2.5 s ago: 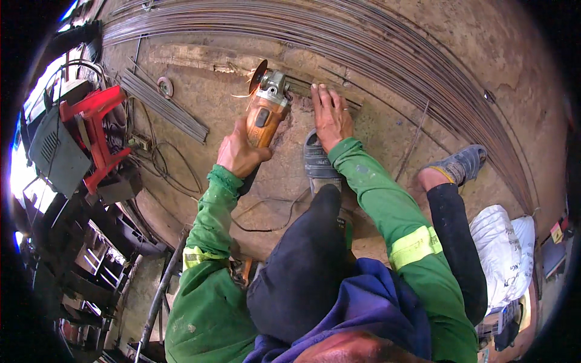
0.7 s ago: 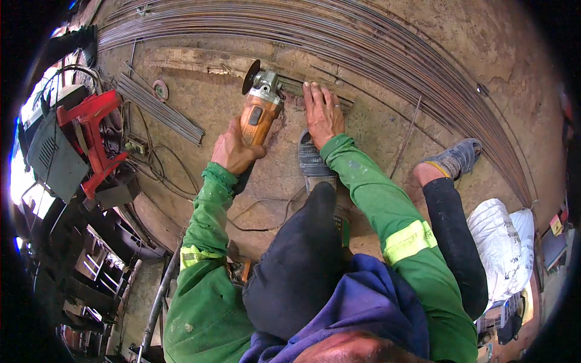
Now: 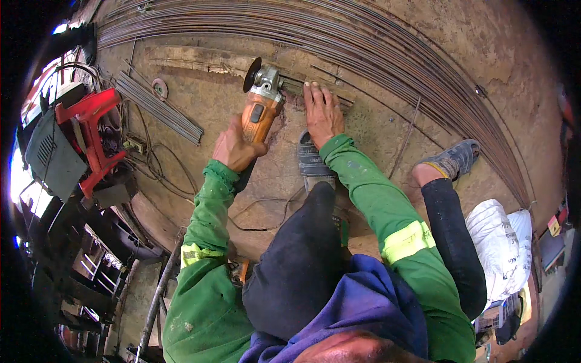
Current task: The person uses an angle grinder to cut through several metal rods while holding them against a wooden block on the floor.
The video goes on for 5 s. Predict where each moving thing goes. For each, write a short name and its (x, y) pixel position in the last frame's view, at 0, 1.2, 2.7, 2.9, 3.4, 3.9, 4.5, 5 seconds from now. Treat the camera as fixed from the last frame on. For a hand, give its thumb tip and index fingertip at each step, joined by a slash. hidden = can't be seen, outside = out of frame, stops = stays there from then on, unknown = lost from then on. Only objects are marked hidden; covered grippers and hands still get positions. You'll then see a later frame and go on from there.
orange angle grinder: (261, 106) (261, 105) (230, 167) (249, 154) (255, 152) (218, 168) (230, 140) (229, 132)
bunch of short metal rods: (300, 86) (300, 85) (256, 165) (287, 169) (349, 179) (389, 185) (397, 155) hidden
left hand: (262, 147)/(245, 119) (264, 146)/(244, 121) (258, 194)/(239, 174) (273, 179)/(249, 164) (275, 176)/(254, 158) (236, 178)/(217, 181) (246, 149)/(226, 153) (247, 143)/(225, 146)
right hand: (312, 106)/(309, 84) (313, 105)/(310, 83) (251, 175)/(250, 161) (247, 163)/(243, 152) (255, 172)/(251, 151) (405, 143)/(417, 142) (398, 138)/(399, 134) (340, 99)/(339, 87)

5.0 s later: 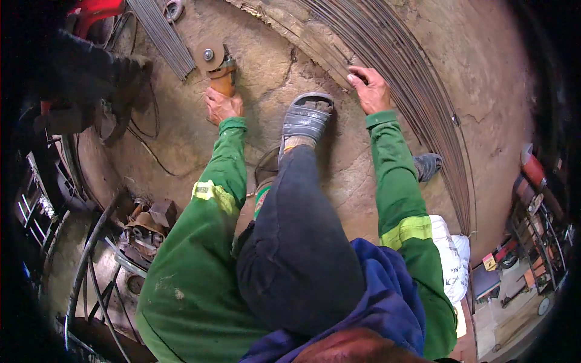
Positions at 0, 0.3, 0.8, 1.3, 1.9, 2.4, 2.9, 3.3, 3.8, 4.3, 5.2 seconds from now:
long dark metal rod: (379, 107) (370, 99) (368, 92) (368, 93) (371, 99) (370, 108) (373, 106) (365, 105) stops
right hand: (350, 77)/(352, 69) (342, 70)/(345, 66) (339, 70)/(342, 68) (340, 70)/(339, 65) (342, 72)/(343, 66) (357, 92)/(358, 98) (362, 89)/(363, 95) (354, 89)/(355, 98) stops

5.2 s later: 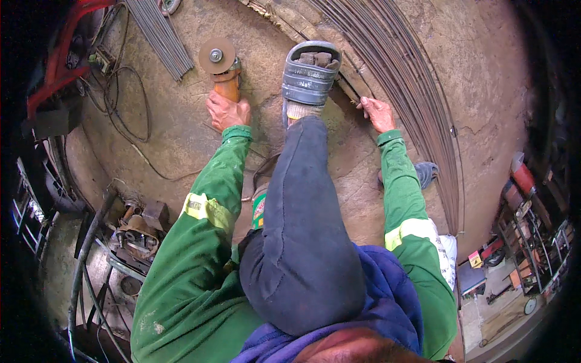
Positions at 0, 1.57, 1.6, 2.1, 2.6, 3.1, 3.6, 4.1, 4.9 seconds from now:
orange angle grinder: (225, 81) (226, 81) (226, 81) (220, 76) (219, 71) (219, 77) stops
long dark metal rod: (369, 113) (375, 114) (374, 114) (371, 103) (365, 96) (367, 101) stops
right hand: (362, 99)/(360, 108) (366, 97)/(364, 108) (366, 97)/(364, 108) (363, 91)/(365, 97) (362, 87)/(362, 89) (364, 91)/(365, 93) (365, 95)/(365, 96) (366, 94)/(367, 99) (366, 93)/(367, 103)

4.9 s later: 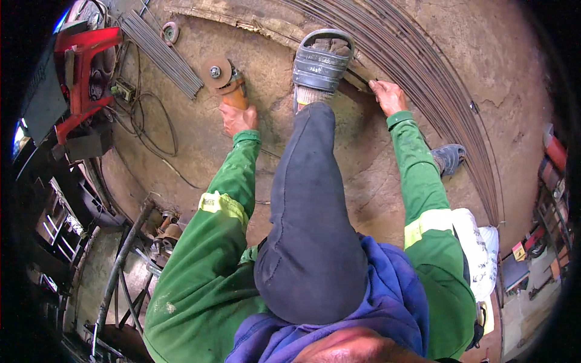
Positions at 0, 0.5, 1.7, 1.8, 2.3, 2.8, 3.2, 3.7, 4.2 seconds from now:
orange angle grinder: (231, 91) (232, 92) (239, 92) (237, 92) (231, 92) (289, 132) (340, 169) (366, 145) (367, 147)
long dark metal rod: (379, 93) (380, 92) (397, 97) (394, 97) (384, 93) (392, 102) stops
left hand: (248, 106)/(227, 106) (250, 105)/(227, 106) (253, 106)/(232, 103) (252, 108)/(230, 104) (247, 107)/(229, 104) (265, 191)/(249, 176) (326, 193)/(323, 168) (351, 183)/(345, 145) (359, 188)/(347, 152)
right hand: (370, 81)/(375, 91) (371, 81)/(376, 91) (381, 83)/(384, 92) (378, 83)/(382, 93) (371, 81)/(374, 87) (334, 174)/(336, 177) (339, 196)/(330, 186) (373, 154)/(363, 139) (375, 149)/(368, 140)

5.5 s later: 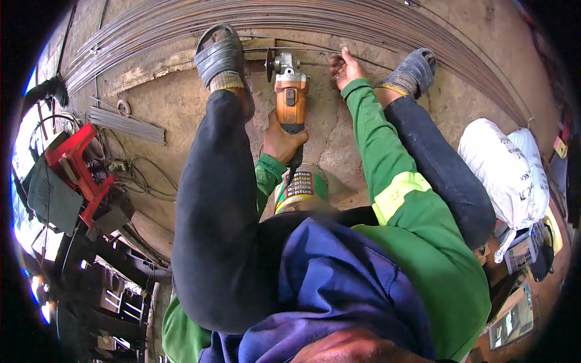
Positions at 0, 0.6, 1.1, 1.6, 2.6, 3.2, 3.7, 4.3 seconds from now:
orange angle grinder: (290, 97) (292, 94) (291, 95) (285, 89) (289, 86) (288, 85) (291, 83) (290, 88)
left hand: (304, 134)/(284, 114) (308, 130)/(286, 111) (307, 130)/(285, 110) (302, 124)/(284, 107) (302, 123)/(287, 106) (301, 123)/(287, 110) (307, 121)/(291, 104) (303, 125)/(288, 109)
right hand: (346, 47)/(339, 52) (344, 47)/(340, 50) (341, 47)/(339, 50) (332, 47)/(331, 50) (338, 46)/(335, 50) (334, 47)/(331, 51) (336, 47)/(334, 50) (341, 49)/(337, 51)

